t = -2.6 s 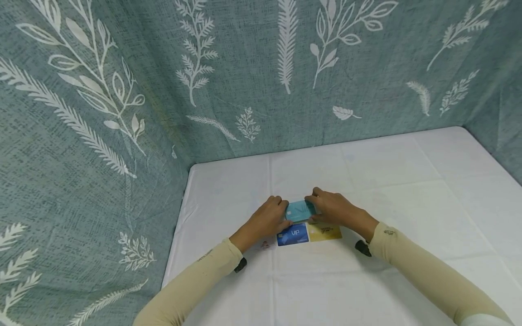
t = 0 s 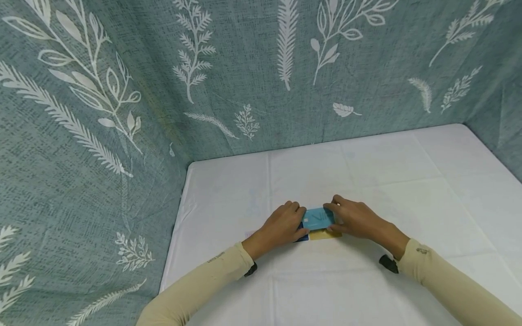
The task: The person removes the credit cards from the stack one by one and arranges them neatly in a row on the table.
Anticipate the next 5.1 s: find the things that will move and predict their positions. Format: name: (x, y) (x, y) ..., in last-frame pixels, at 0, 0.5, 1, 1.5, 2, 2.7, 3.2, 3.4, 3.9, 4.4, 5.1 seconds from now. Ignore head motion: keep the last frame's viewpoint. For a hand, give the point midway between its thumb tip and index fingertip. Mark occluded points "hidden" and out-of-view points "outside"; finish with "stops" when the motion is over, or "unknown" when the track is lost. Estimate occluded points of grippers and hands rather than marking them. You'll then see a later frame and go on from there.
teal VIP credit card: (318, 218) (322, 219) (324, 220) (328, 221) (331, 223) (336, 224) (338, 224) (339, 224) (344, 223) (348, 224) (354, 224)
left hand: (295, 219) (298, 220) (301, 220) (303, 221) (306, 223) (310, 223) (312, 224) (313, 224) (317, 223) (320, 224) (326, 225)
right hand: (313, 216) (316, 217) (319, 218) (323, 220) (326, 221) (331, 222) (333, 222) (335, 223) (340, 222) (344, 223) (350, 223)

